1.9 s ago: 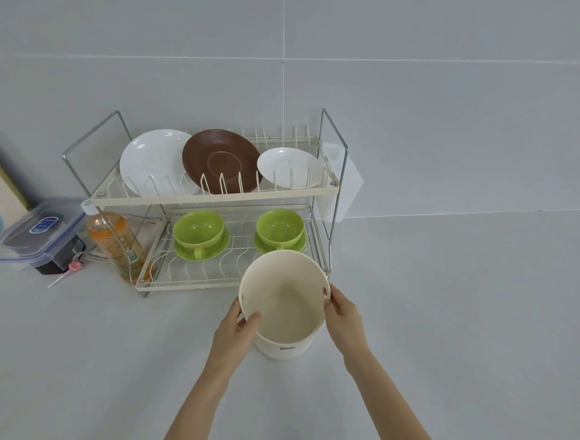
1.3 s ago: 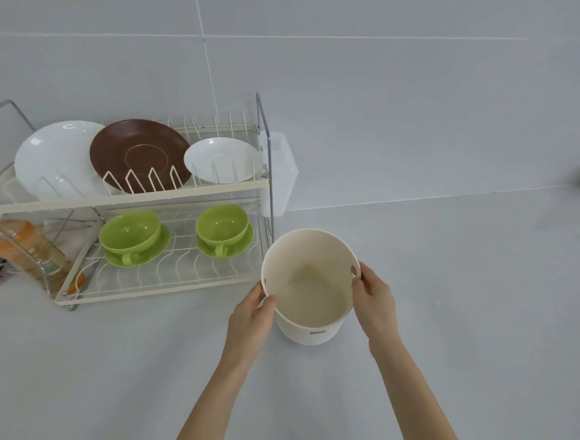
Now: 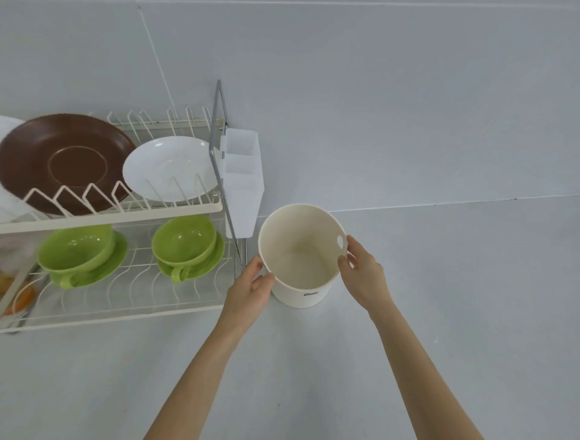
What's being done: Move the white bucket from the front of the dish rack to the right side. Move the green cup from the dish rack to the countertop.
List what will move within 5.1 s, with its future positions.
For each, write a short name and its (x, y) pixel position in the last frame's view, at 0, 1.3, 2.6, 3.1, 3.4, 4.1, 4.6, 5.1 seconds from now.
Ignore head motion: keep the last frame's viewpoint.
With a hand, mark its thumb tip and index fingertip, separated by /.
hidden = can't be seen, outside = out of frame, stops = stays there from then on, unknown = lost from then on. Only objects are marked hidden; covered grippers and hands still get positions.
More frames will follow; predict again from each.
white plastic bucket: (302, 254) (291, 260) stops
green cup: (184, 242) (184, 242) (174, 347) (183, 359) (178, 360) stops
green saucer: (191, 259) (191, 259) (179, 371) (188, 379) (183, 372) stops
green cup: (76, 249) (76, 249) (76, 249) (76, 249) (76, 249) (76, 249) (91, 250) (88, 298)
green saucer: (88, 263) (88, 263) (88, 263) (88, 263) (88, 263) (88, 263) (80, 267) (48, 326)
left hand: (272, 273)/(282, 249) (152, 263)/(147, 251) (137, 366)/(151, 349) (156, 376)/(158, 372) (148, 364)/(155, 349) (44, 259)/(46, 259) (51, 255)/(61, 256) (20, 319)/(35, 303)
right hand: (343, 254)/(339, 233) (199, 255)/(220, 246) (207, 358)/(203, 362) (220, 365)/(221, 358) (210, 352)/(233, 329) (108, 254)/(106, 266) (109, 250)/(118, 266) (93, 312)/(103, 319)

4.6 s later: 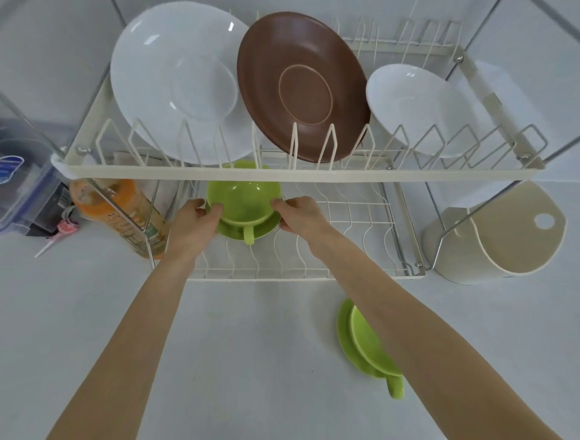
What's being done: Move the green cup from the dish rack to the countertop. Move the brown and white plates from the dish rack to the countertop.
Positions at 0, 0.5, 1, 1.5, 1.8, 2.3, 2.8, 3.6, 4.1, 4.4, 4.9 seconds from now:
green cup: (244, 199) (269, 260) (270, 330) (268, 327) stops
green saucer: (245, 218) (266, 287) (271, 358) (270, 356) (282, 353) stops
brown plate: (304, 88) (304, 88) (304, 88) (304, 88) (304, 88) (304, 88) (304, 88) (309, 91) (284, 11) (317, 4) (335, 380)
small white plate: (421, 111) (421, 111) (421, 111) (421, 111) (421, 111) (421, 111) (421, 111) (418, 112) (466, 25) outside (566, 380)
left hand: (224, 202)/(209, 201) (237, 279)/(231, 259) (243, 354)/(237, 333) (249, 347)/(231, 328) (248, 317)/(237, 290) (278, 106)/(283, 87) (256, 65)/(245, 77) (253, 76)/(256, 79) (195, 4)/(204, 8) (186, 14)/(210, 16) (229, 350)/(252, 333)
right hand: (272, 201)/(273, 219) (304, 277)/(299, 282) (306, 346)/(300, 343) (300, 342)/(305, 343) (319, 326)/(319, 295) (489, 133)/(442, 109) (421, 71)/(421, 41) (411, 62)/(408, 53) outside outside outside

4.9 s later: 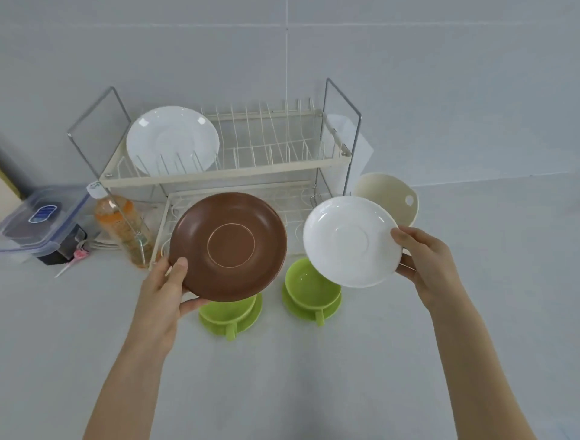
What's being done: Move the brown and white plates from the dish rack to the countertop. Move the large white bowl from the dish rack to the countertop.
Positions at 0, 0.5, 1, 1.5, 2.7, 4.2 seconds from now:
brown plate: (229, 246) (269, 351) (283, 370) (289, 368) (290, 362) (290, 362)
small white plate: (353, 241) (371, 337) (370, 352) stops
large white shallow bowl: (173, 142) (173, 142) (173, 142) (173, 142) (173, 142) (169, 105)
left hand: (183, 256)/(196, 247) (230, 362)/(242, 355) (248, 384)/(257, 379) (248, 384)/(251, 367) (182, 186)/(174, 158) (105, 96)/(111, 76)
right hand: (393, 231)/(385, 226) (406, 329)/(399, 324) (404, 345)/(399, 340) (407, 348)/(399, 336) (272, 189)/(267, 157) (231, 99)/(219, 100)

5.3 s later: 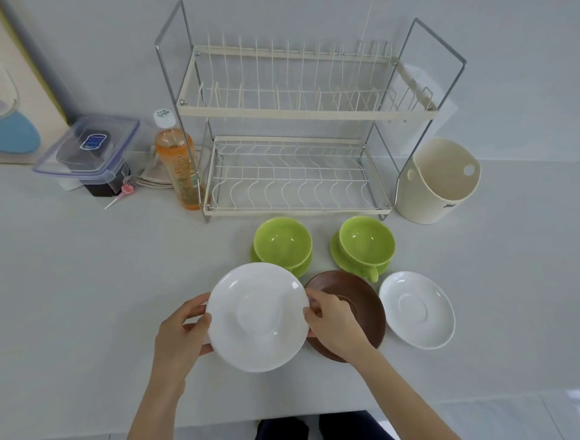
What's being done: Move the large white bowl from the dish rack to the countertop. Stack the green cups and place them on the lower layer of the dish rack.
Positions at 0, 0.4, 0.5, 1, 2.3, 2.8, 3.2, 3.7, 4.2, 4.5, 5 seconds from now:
green cup: (367, 241) (367, 241) (367, 241) (367, 241) (368, 238) (423, 232) (474, 247) (476, 250) (484, 247) (485, 234) (442, 224)
green cup: (283, 242) (283, 242) (283, 242) (283, 242) (284, 242) (357, 230) (414, 235) (423, 243) (423, 239) (421, 239) (419, 246)
large white shallow bowl: (257, 317) (250, 328) (248, 328) (242, 324) stops
left hand: (206, 316)/(214, 294) (205, 331)/(210, 310) (206, 328)/(210, 309) (211, 317)/(201, 299) (295, 262)/(307, 274) (365, 255)/(377, 273) (417, 258)/(427, 274) (426, 268)/(440, 280) (428, 263)/(440, 273) (428, 264)/(441, 273) (431, 265)/(437, 270)
right hand: (306, 308)/(298, 308) (298, 317)/(289, 314) (292, 319)/(285, 314) (288, 311)/(287, 307) (380, 261)/(381, 273) (445, 256)/(453, 270) (491, 271)/(496, 283) (487, 279)/(487, 285) (500, 269)/(500, 281) (508, 259)/(514, 276) (463, 249)/(470, 263)

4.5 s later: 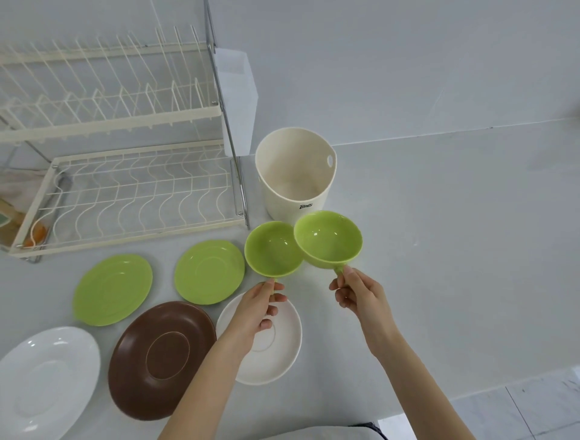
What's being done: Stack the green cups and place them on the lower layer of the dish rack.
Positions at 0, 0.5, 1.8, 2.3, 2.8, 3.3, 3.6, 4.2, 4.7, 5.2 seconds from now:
green cup: (327, 239) (279, 233) (276, 248) (276, 247) (251, 233) (153, 224) (82, 207) (56, 182) (53, 181) (49, 178)
green cup: (273, 249) (270, 258) (276, 265) (276, 265) (253, 254) (157, 246) (89, 229) (62, 199) (62, 198) (57, 195)
left hand: (272, 280)/(286, 288) (272, 282)/(283, 286) (258, 250)/(256, 249) (261, 253)/(253, 248) (230, 245)/(226, 236) (117, 233)/(122, 224) (44, 214)/(58, 207) (23, 184)/(35, 182) (24, 180)/(40, 183) (18, 182)/(33, 182)
right hand: (345, 267)/(340, 289) (296, 262)/(290, 281) (305, 240)/(302, 241) (301, 243)/(294, 246) (279, 229)/(273, 228) (176, 219)/(183, 218) (109, 202)/(120, 205) (84, 174)/(78, 179) (74, 166)/(84, 178) (68, 172)/(98, 173)

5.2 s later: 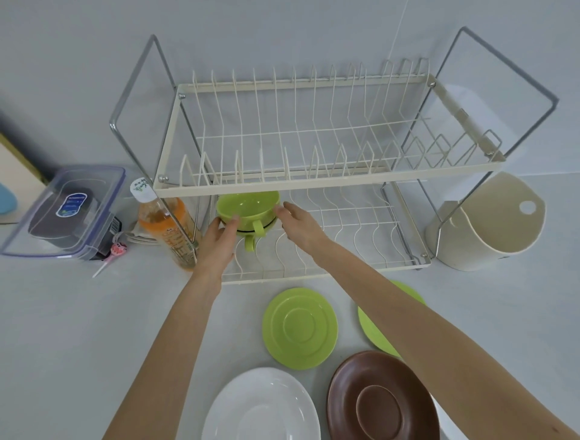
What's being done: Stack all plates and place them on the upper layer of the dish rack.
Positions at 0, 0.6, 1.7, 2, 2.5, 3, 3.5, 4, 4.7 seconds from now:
brown plate: (382, 406) (382, 406) (370, 416) (314, 421) outside outside outside (362, 418) (377, 402)
large white shallow bowl: (261, 414) (261, 414) (261, 414) (261, 414) (261, 414) (261, 414) outside outside outside
left hand: (234, 214)/(230, 210) (286, 313)/(266, 290) (327, 366)/(324, 360) (283, 360)/(282, 349) (237, 379)/(241, 368) (230, 386)/(225, 367) (244, 411)/(243, 404) (318, 404)/(322, 389) (333, 396)/(327, 375)
right hand: (275, 205)/(281, 202) (335, 316)/(325, 288) (361, 355)/(349, 342) (327, 361)/(320, 345) (287, 381)/(285, 369) (288, 391)/(290, 364) (325, 409)/(317, 384) (388, 375)/(379, 353) (453, 354)/(441, 329)

